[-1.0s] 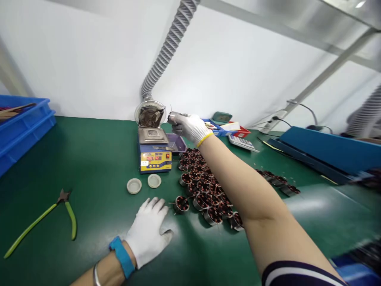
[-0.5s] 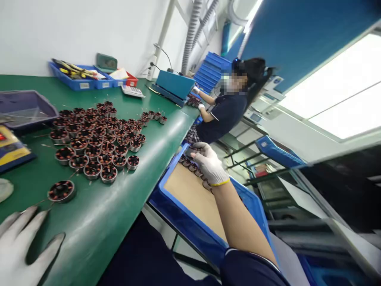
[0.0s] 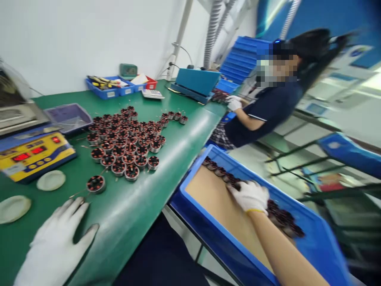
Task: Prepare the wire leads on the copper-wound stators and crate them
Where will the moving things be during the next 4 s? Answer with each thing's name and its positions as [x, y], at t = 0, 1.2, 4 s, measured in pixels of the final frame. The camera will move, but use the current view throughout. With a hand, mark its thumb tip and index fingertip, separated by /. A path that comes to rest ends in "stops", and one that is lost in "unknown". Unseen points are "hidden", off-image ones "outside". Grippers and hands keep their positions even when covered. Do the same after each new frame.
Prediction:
copper-wound stator: [96, 184] [93, 187] [38, 275]
left hand: [90, 223]/[85, 205] outside/[23, 228] [10, 246]/[33, 260]
right hand: [228, 186]/[232, 189] [85, 201]/[67, 196] [4, 254]/[4, 269]

